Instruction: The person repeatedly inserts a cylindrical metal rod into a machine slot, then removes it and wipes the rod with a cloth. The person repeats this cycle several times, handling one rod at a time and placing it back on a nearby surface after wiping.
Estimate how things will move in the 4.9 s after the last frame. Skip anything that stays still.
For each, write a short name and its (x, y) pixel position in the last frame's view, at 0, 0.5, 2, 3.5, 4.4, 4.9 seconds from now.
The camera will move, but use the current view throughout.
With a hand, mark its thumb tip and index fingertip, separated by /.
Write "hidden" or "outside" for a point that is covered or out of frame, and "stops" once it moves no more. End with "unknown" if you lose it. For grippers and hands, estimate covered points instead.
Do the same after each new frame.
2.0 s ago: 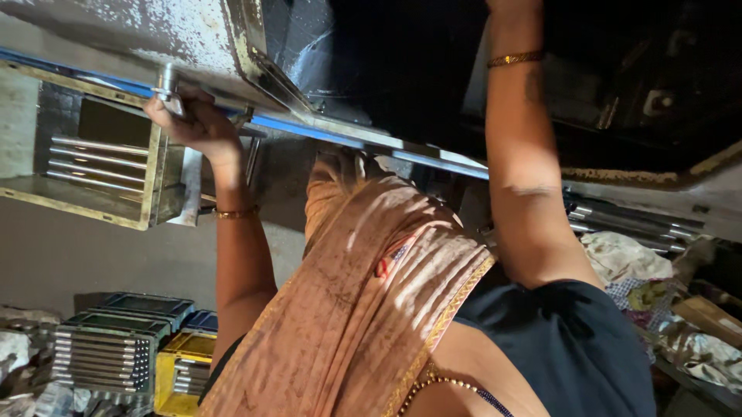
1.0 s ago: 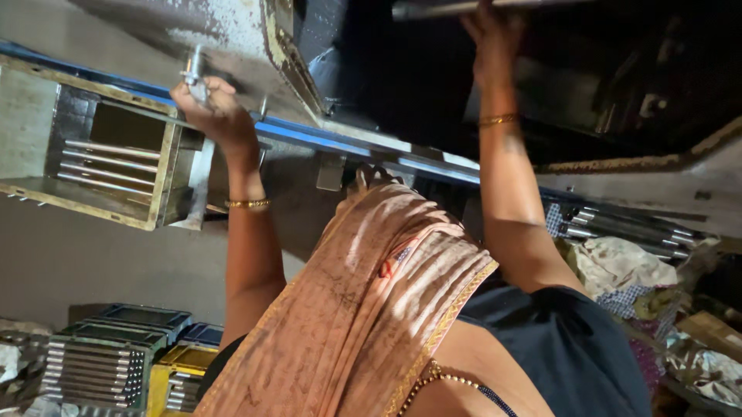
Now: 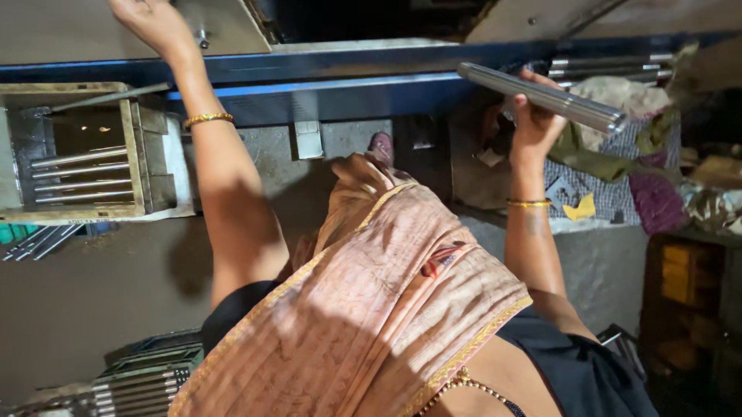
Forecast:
shiny steel rod: (541, 97) (570, 144) (563, 179) (586, 176) stops
dark metal rod with bright ends: hidden hidden hidden (559, 90) (633, 104) (589, 104)
off-white wiping cloth: (623, 98) (623, 98) (623, 98) (575, 137) (600, 133) (600, 133)
right hand: (517, 94)/(536, 76) (567, 138)/(566, 134) (546, 174)/(540, 179) (527, 143)/(541, 140) (622, 100)/(645, 82) (615, 107)/(616, 92)

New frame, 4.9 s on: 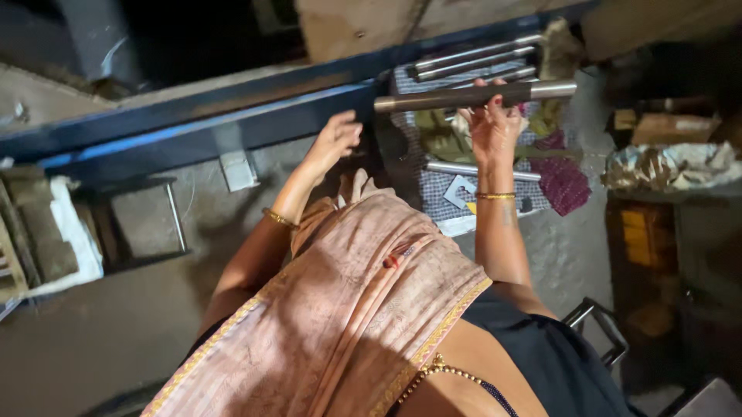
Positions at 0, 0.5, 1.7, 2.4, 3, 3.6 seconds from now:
dark metal rod with bright ends: (475, 96) (346, 120) outside outside outside outside
left hand: (355, 136)/(354, 120) (273, 152)/(267, 134) outside outside outside outside
right hand: (496, 97)/(499, 80) (368, 114)/(362, 94) outside outside outside outside

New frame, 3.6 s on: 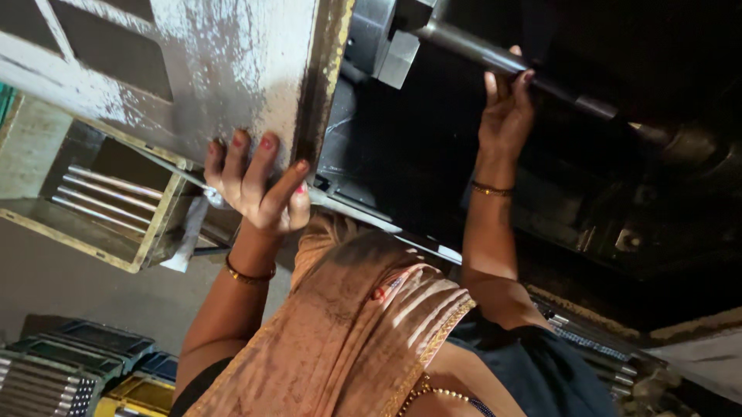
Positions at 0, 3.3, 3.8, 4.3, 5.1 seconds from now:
left hand: (301, 184)/(304, 160) (213, 93)/(226, 86) (203, 93)/(217, 99) (201, 97)/(217, 87) (209, 103)/(225, 106)

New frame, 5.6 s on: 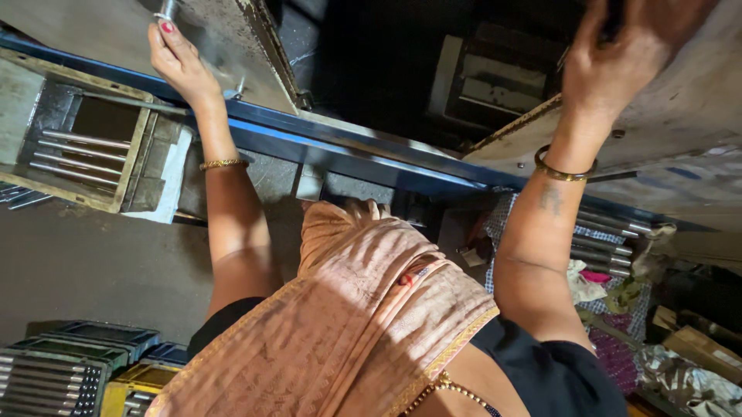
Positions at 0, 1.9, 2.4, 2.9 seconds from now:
left hand: (164, 20)/(180, 36) outside outside outside/(218, 9)

